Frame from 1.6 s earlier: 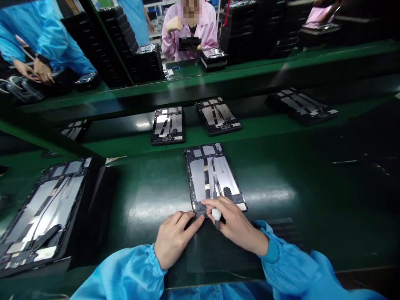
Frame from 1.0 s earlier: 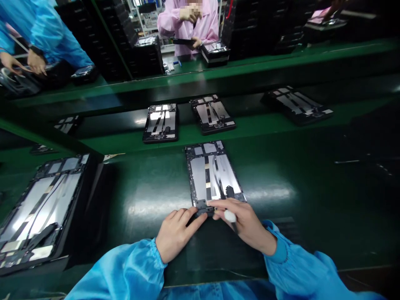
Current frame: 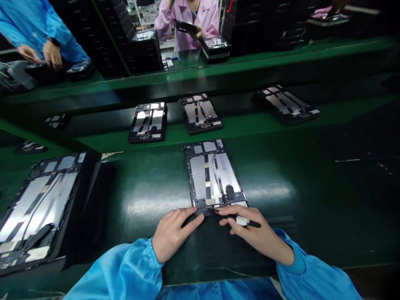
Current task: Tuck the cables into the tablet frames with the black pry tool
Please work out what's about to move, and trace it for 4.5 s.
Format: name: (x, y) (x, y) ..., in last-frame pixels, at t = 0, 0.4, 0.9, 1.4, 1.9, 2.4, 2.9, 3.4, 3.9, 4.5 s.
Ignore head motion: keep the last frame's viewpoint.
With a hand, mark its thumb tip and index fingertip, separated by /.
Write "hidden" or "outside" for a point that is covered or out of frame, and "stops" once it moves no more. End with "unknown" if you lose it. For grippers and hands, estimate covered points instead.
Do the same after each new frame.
black pry tool with white tape: (242, 221) (237, 226) (227, 236) (234, 200) (215, 187) (214, 187) (231, 192) (230, 192) (232, 190) (234, 190)
left hand: (191, 223)/(202, 216) (192, 228)/(202, 220) (199, 263)/(211, 261) (199, 249)/(208, 242) (196, 224)/(201, 218) (195, 223)/(201, 217) (193, 223)/(203, 215) (193, 223)/(203, 216) (193, 222)/(206, 213) (199, 220)/(210, 211)
right hand: (227, 218)/(219, 214) (221, 223)/(217, 221) (212, 242)/(215, 244) (215, 208)/(220, 213) (201, 198)/(207, 199) (202, 197)/(206, 200) (217, 195)/(220, 202) (218, 196)/(220, 202) (218, 195)/(221, 203) (221, 192)/(224, 200)

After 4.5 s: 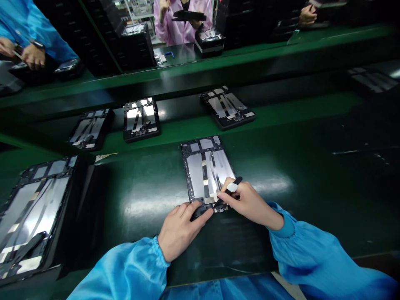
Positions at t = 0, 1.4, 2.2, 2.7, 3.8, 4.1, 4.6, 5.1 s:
black pry tool with white tape: (231, 187) (240, 169) (258, 199) (221, 213) (217, 217) (232, 216) (236, 221) (236, 224)
open tablet frame with cables: (209, 173) (93, 134) stops
open tablet frame with cables: (141, 118) (125, 101) (211, 181) (211, 177) stops
left hand: (198, 220)/(209, 210) (113, 115)/(109, 116) (190, 203)/(191, 190) (201, 213)/(203, 211) (190, 226)/(201, 218) (192, 225)/(204, 216) (193, 224)/(204, 216) (189, 227)/(201, 219)
right hand: (218, 190)/(222, 198) (228, 163)/(220, 161) (242, 197)/(239, 179) (208, 210)/(200, 203) (216, 214)/(196, 205) (214, 213)/(202, 205) (221, 218)/(216, 218) (221, 221)/(215, 220)

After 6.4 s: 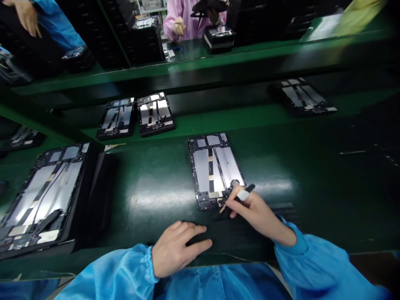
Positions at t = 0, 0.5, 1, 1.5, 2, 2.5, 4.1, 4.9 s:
black pry tool with white tape: (242, 195) (218, 179) (217, 179) (235, 180) (235, 183) (234, 184) (240, 171) (253, 178)
open tablet frame with cables: (216, 171) (215, 169) (214, 168) (215, 167) (217, 166) (218, 165) (183, 97) (183, 97)
open tablet frame with cables: (155, 113) (155, 113) (155, 113) (155, 113) (155, 113) (155, 113) (106, 96) (229, 165)
left hand: (201, 243)/(211, 238) (199, 215)/(203, 210) (199, 215)/(203, 210) (195, 216)/(206, 208) (195, 214)/(207, 206) (202, 212)/(213, 204) (100, 97)/(97, 100) (206, 195)/(212, 200)
right hand: (221, 202)/(225, 208) (206, 189)/(210, 191) (205, 190)/(210, 191) (220, 183)/(223, 191) (221, 187)/(225, 196) (221, 187)/(224, 197) (230, 167)/(223, 166) (242, 182)/(244, 159)

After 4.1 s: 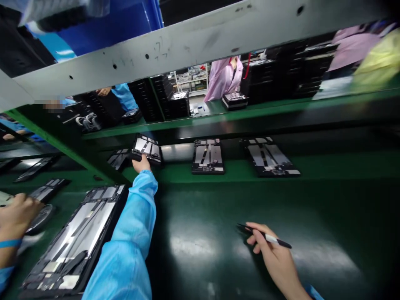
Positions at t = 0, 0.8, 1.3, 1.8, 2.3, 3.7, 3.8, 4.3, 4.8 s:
black pry tool with white tape: (267, 238) (285, 252) (295, 286) outside (250, 287) (263, 299) outside outside outside
open tablet frame with cables: (148, 150) (248, 237) (244, 234) (241, 238) (240, 237) (237, 232) stops
left hand: (143, 149)/(140, 149) (225, 265)/(234, 273) (217, 272)/(216, 236) (221, 263)/(225, 259) (226, 278)/(230, 272) (212, 286)/(226, 279) (212, 285)/(226, 278) (211, 284)/(226, 279) (210, 284)/(223, 281)
right hand: (253, 230)/(245, 225) (271, 254)/(271, 221) (280, 284)/(273, 245) outside/(295, 277) (236, 274)/(227, 267) (243, 284)/(230, 267) (251, 290)/(235, 272) (258, 291)/(253, 290) outside/(236, 296)

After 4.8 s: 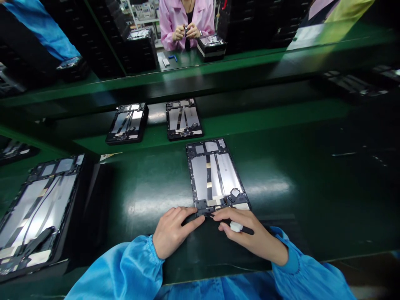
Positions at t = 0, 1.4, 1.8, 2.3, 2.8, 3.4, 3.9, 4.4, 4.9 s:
black pry tool with white tape: (236, 226) (254, 216) (240, 221) (256, 223) (231, 219) (221, 190) (221, 189) (221, 190) (235, 194)
left hand: (193, 221)/(203, 216) (219, 260)/(223, 242) (213, 265)/(218, 247) (213, 264)/(218, 246) (213, 262)/(218, 245) (197, 225)/(202, 219) (197, 224)/(202, 218) (194, 225)/(204, 217) (193, 225)/(204, 216)
right hand: (222, 224)/(213, 222) (240, 222)/(236, 225) (224, 227)/(227, 229) (235, 225)/(237, 231) (218, 224)/(222, 230) (206, 196)/(211, 198) (207, 196)/(211, 199) (208, 196)/(211, 198) (220, 197)/(224, 204)

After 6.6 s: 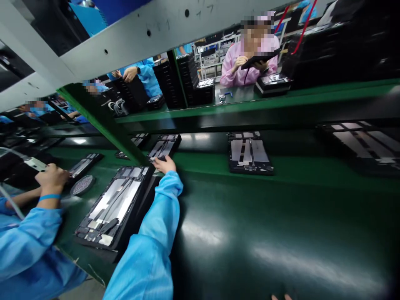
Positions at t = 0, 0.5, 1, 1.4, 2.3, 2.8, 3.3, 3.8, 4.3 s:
black pry tool with white tape: hidden hidden outside (328, 297) outside (275, 287) (272, 287) outside outside
open tablet frame with cables: (164, 148) (181, 152) (209, 160) (282, 250) (288, 245) (285, 241) (283, 236) (280, 234) (279, 233)

